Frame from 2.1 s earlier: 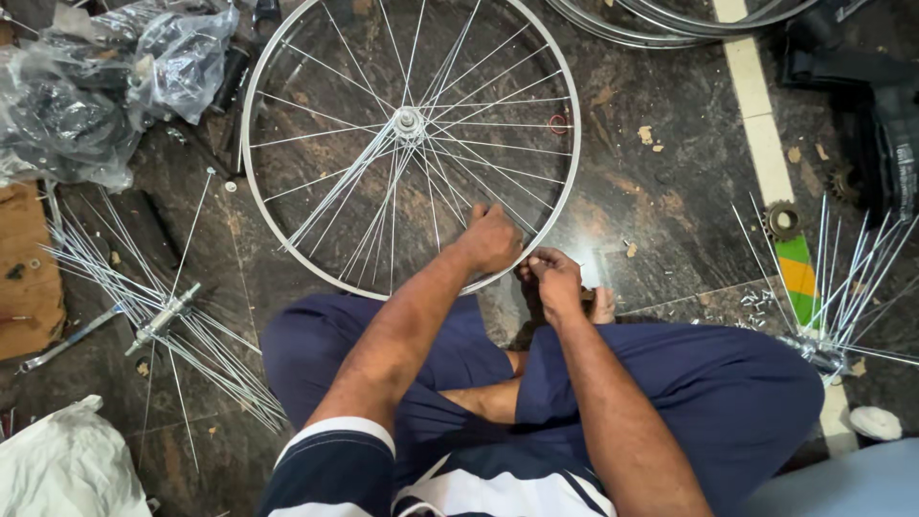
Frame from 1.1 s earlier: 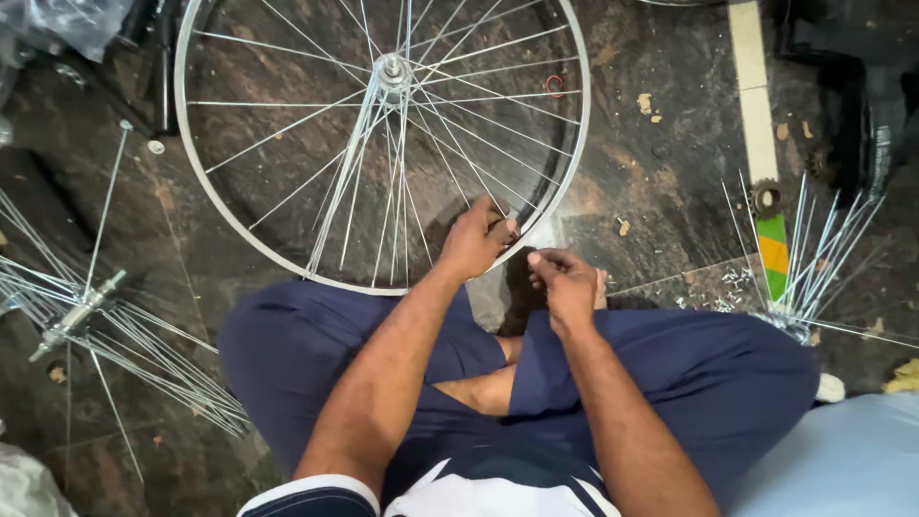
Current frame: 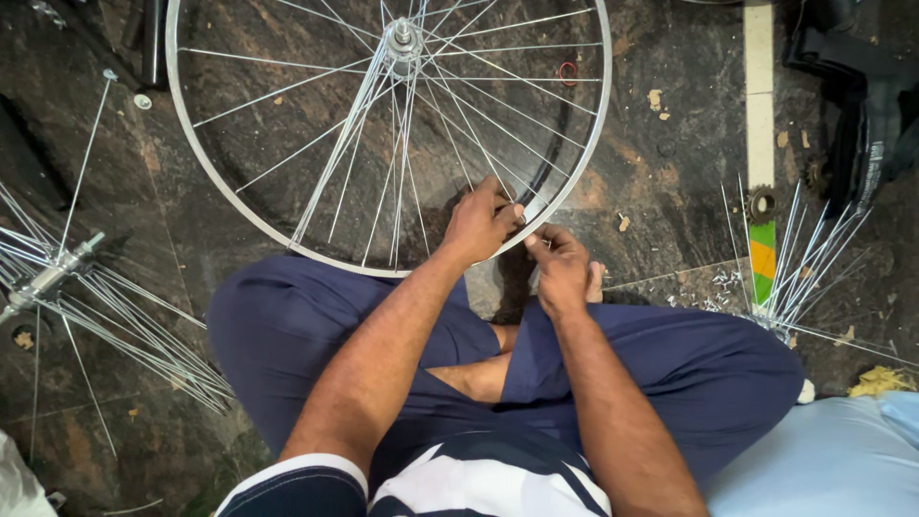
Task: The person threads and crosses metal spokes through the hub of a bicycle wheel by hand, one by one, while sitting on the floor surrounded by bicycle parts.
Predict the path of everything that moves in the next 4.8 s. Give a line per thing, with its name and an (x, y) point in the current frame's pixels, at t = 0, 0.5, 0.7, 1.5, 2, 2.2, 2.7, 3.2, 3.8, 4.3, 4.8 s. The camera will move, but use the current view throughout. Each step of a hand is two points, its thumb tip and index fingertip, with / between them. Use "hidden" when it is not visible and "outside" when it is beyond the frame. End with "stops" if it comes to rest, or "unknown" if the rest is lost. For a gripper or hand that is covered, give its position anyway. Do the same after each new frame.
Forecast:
left hand: (519, 207)/(500, 204) (517, 209)/(498, 203) (517, 209)/(500, 205) (519, 205)/(504, 195) (516, 205)/(502, 194) (516, 203)/(498, 196) (521, 210)/(509, 177) (517, 205)/(489, 191) (516, 204)/(482, 190) (519, 209)/(514, 204) (519, 204)/(510, 201)
right hand: (527, 239)/(530, 229) (526, 238)/(529, 232) (525, 241)/(528, 233) (527, 232)/(531, 223) (525, 234)/(530, 226) (522, 232)/(532, 224) (512, 223)/(519, 217) (514, 224)/(520, 219) (516, 216)/(520, 209) (514, 217)/(524, 205) (516, 215)/(527, 204)

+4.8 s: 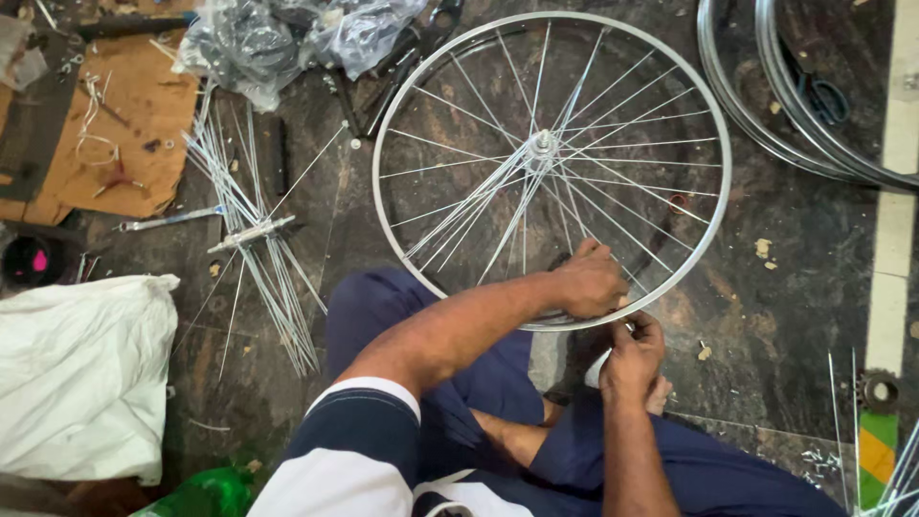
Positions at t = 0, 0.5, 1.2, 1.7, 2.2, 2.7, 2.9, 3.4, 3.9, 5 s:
silver spoked bicycle wheel: (549, 164) (547, 164) (539, 169) (549, 170) (548, 169) (548, 167) (544, 170) (545, 164) (542, 163) (528, 157)
left hand: (617, 305)/(610, 301) (618, 309)/(619, 302) (618, 308)/(615, 304) (547, 220)/(554, 209) (526, 218)/(516, 207) (537, 241)/(531, 224) (549, 245)/(543, 233) (511, 268)/(521, 224) (582, 308)/(572, 306) (603, 276)/(589, 275)
right hand: (613, 319)/(626, 313) (617, 318)/(630, 312) (626, 323)/(632, 313) (612, 312)/(619, 313) (609, 310)/(619, 311) (609, 311)/(621, 313) (606, 312)/(619, 315) (603, 310)/(619, 312) (633, 329)/(635, 318) (614, 318)/(626, 314)

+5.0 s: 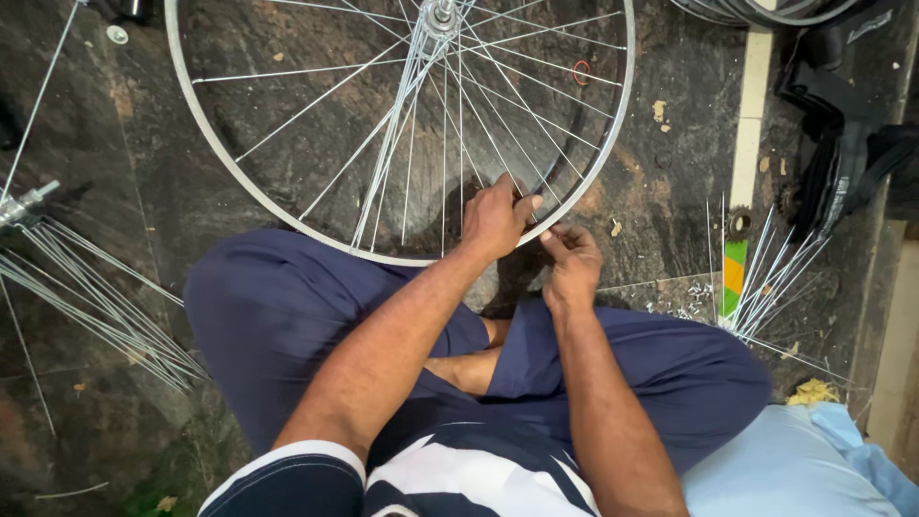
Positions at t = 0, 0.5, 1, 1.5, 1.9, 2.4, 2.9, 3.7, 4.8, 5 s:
silver spoked bicycle wheel: (414, 36) (418, 34) (417, 33) (414, 25) (418, 30) (428, 59) (427, 53) (427, 34) (415, 26) (416, 23)
left hand: (539, 199)/(520, 197) (538, 201)/(518, 200) (528, 229)/(530, 218) (530, 240)/(521, 222) (526, 233)/(520, 221) (528, 251)/(523, 232) (524, 239)/(522, 228) (483, 216)/(465, 194) (527, 206)/(506, 198) (526, 206)/(505, 198)
right hand: (545, 235)/(556, 228) (540, 238)/(553, 233) (530, 236)/(533, 224) (523, 241)/(528, 232) (521, 244)/(526, 236) (521, 247)/(524, 241) (525, 249)/(524, 236) (538, 237)/(539, 228) (524, 239)/(530, 234) (525, 237)/(531, 232)

